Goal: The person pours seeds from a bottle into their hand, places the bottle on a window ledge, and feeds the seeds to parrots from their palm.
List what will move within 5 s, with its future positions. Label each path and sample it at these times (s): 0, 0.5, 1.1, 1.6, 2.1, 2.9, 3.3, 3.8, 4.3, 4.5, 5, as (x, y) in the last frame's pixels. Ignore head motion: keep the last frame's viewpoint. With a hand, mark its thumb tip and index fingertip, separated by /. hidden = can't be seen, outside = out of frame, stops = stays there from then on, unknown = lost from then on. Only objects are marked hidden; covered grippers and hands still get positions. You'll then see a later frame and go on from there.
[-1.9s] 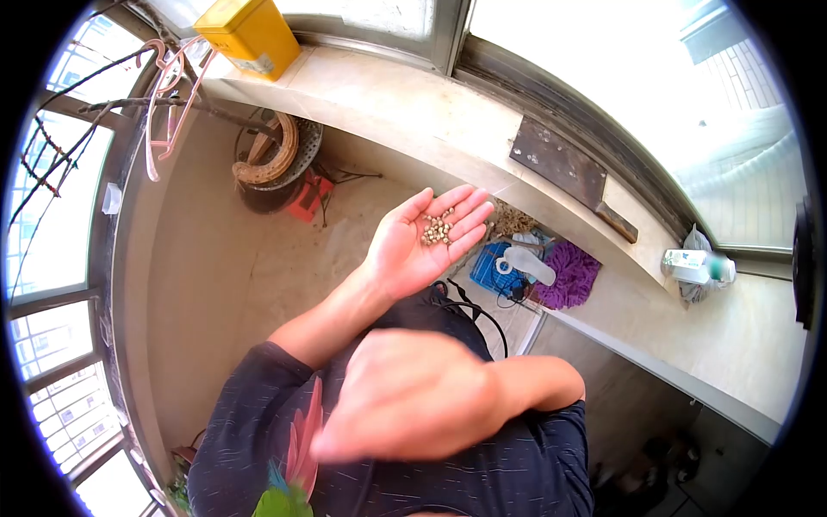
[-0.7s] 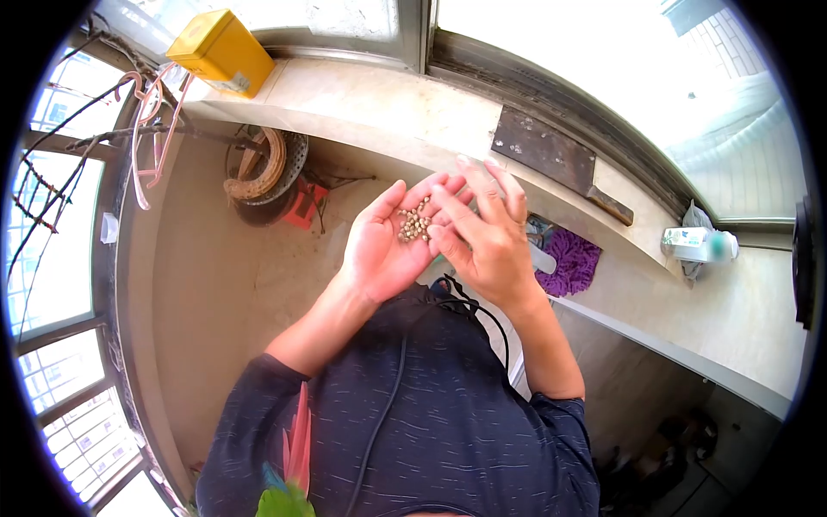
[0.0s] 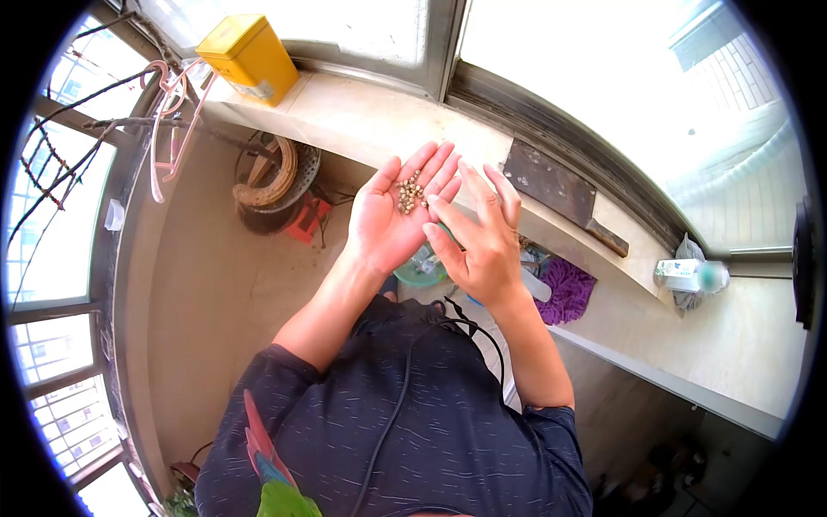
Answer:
handful of small beige seeds: (410, 194) (414, 204) (422, 217) (419, 225) (415, 231) (415, 235) (419, 237) (422, 234) stops
left hand: (396, 161)/(436, 142) (401, 168)/(444, 151) (416, 174)/(464, 160) (421, 187)/(462, 165) (411, 181)/(463, 170) (414, 184)/(466, 175) (417, 186)/(469, 178) (423, 186)/(471, 174) (421, 181)/(469, 172) (416, 180)/(470, 173) (423, 183)/(473, 175)
right hand: (431, 226)/(435, 197) (429, 244)/(438, 218) (429, 246)/(444, 205) (431, 246)/(446, 200) (420, 267)/(434, 219) (426, 255)/(447, 206) (426, 259)/(443, 213) (427, 265)/(445, 218) (439, 261)/(453, 233) (436, 266)/(450, 232) (430, 258)/(450, 215)

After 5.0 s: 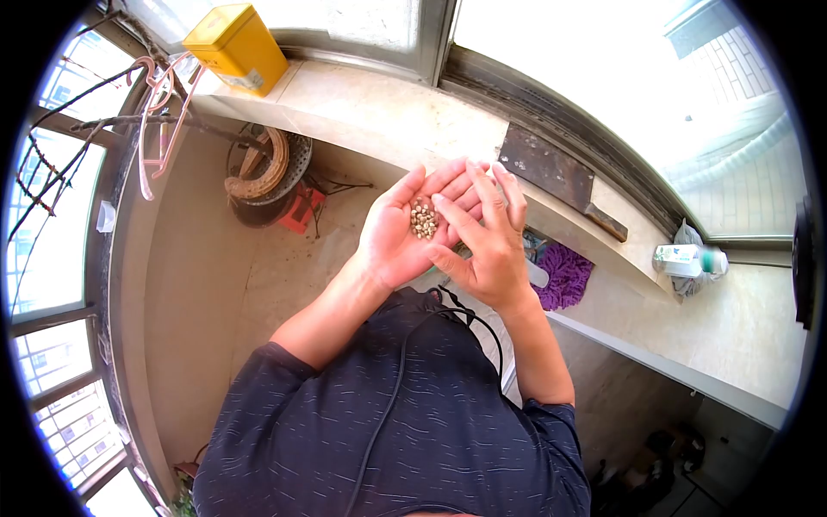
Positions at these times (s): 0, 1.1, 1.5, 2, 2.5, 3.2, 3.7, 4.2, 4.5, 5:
right hand: (428, 245)/(448, 201) (430, 242)/(449, 198) (428, 244)/(451, 200) (446, 232)/(463, 196) (482, 229)/(497, 201) (492, 238)/(482, 211) (524, 226)/(488, 213) (444, 256)/(446, 238) (445, 251)/(447, 233) (446, 238)/(449, 222)

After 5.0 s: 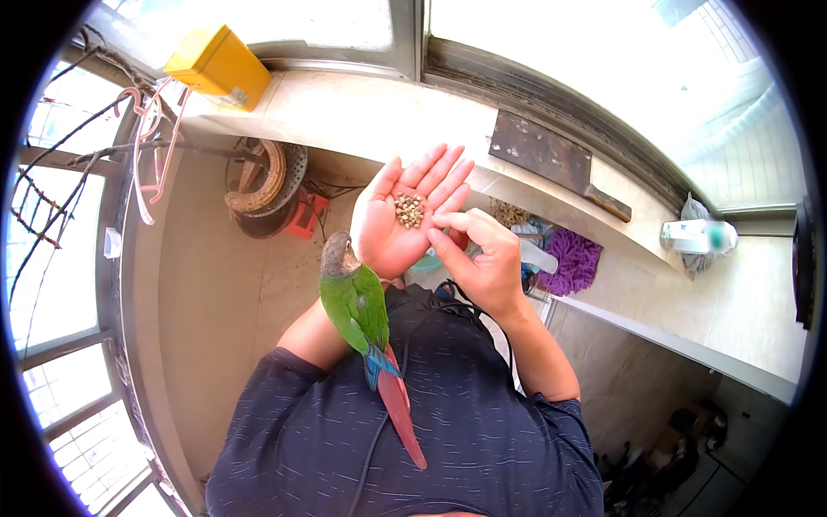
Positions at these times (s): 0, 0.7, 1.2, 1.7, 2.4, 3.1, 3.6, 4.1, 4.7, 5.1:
handful of small beige seeds: (410, 209) (405, 217) (409, 218) (404, 221) (399, 221) (407, 224) (397, 222) (405, 215) stops
left hand: (397, 160)/(444, 142) (394, 166)/(445, 153) (396, 168)/(445, 154) (398, 174)/(443, 158) (392, 168)/(436, 157) (397, 168)/(446, 157) (392, 170)/(444, 158) (399, 169)/(449, 156) (397, 171)/(449, 157) (402, 165)/(455, 156)
right hand: (436, 235)/(438, 219) (426, 214)/(425, 208) (433, 228)/(431, 212) (429, 219)/(426, 203) (423, 199)/(417, 188) (429, 216)/(431, 202) (417, 222)/(417, 210) (393, 256)/(397, 249) (380, 267)/(387, 266) (380, 267)/(385, 263)

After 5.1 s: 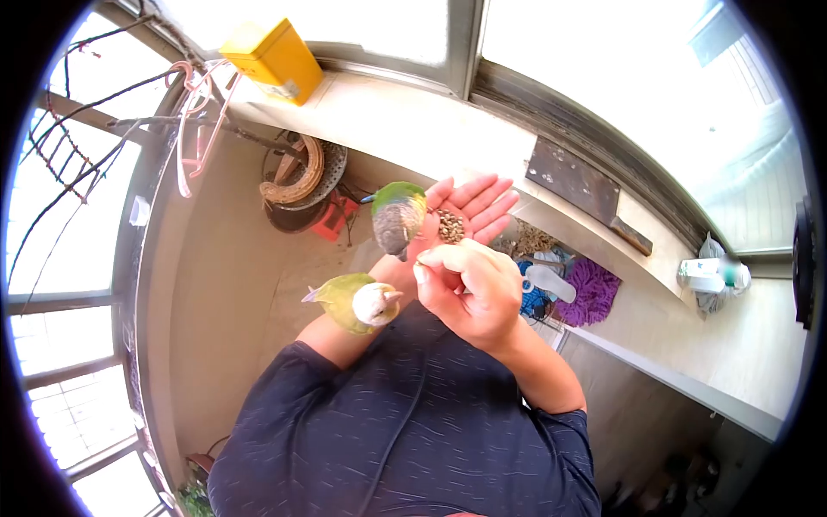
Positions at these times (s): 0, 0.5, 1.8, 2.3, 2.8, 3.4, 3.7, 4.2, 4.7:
handful of small beige seeds: (450, 226) (448, 228) (446, 229) (449, 230) (451, 227) (459, 225) (450, 221) (446, 199) (436, 199)
left hand: (449, 176)/(498, 174) (447, 181)/(496, 178) (443, 181)/(491, 177) (442, 181)/(492, 178) (445, 183)/(493, 178) (446, 183)/(491, 175) (445, 177)/(490, 168) (436, 154)/(480, 144) (422, 160)/(463, 144)
right hand: (424, 264)/(430, 261) (421, 263)/(428, 256) (430, 279)/(432, 271) (453, 276)/(454, 267) (463, 275)/(463, 266) (474, 265)/(473, 261) (453, 278)/(454, 272) (450, 283)/(450, 278) (453, 300)/(453, 295)

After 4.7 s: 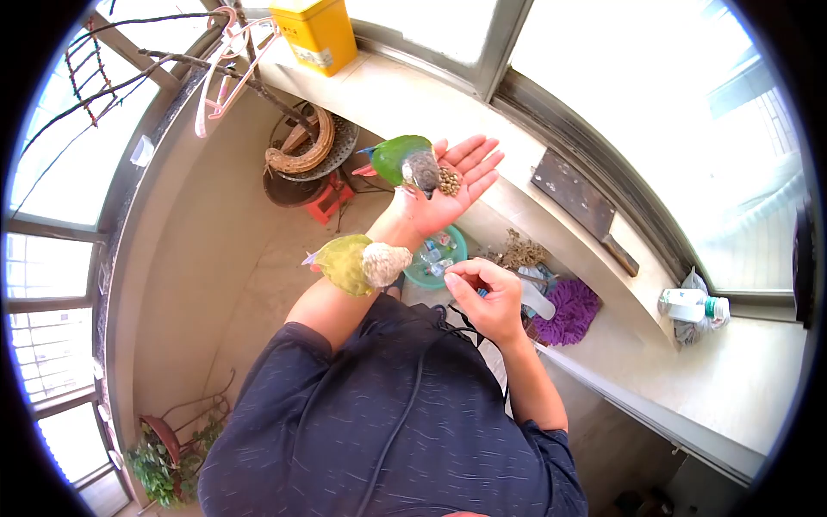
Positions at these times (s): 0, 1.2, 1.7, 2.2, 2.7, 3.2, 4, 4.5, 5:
handful of small beige seeds: (448, 181) (489, 148) (454, 124) (449, 119) stops
left hand: (443, 142)/(483, 135) (493, 118)/(524, 123) (454, 95)/(487, 96) (447, 87)/(482, 94) (443, 84)/(481, 95) stops
right hand: (451, 277)/(452, 272) (507, 171)/(504, 171) (476, 129)/(473, 127) (461, 127)/(461, 122) (451, 134)/(455, 120) (452, 131)/(454, 116) (460, 129)/(463, 115) (457, 136)/(457, 127) (462, 126)/(463, 127)

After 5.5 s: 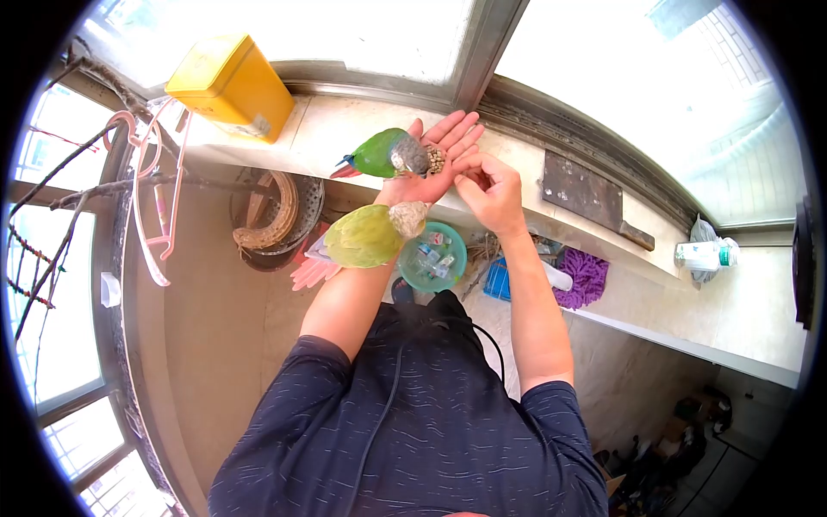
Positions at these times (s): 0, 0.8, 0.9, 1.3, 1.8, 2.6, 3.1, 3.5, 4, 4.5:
right hand: (456, 179)/(456, 173) (449, 173)/(447, 157) (447, 175)/(445, 157) (447, 173)/(444, 159) (467, 162)/(463, 155) (475, 157)/(469, 150) (525, 140)/(478, 148) (539, 142)/(478, 148) (457, 170)/(455, 161) (447, 177)/(445, 164)

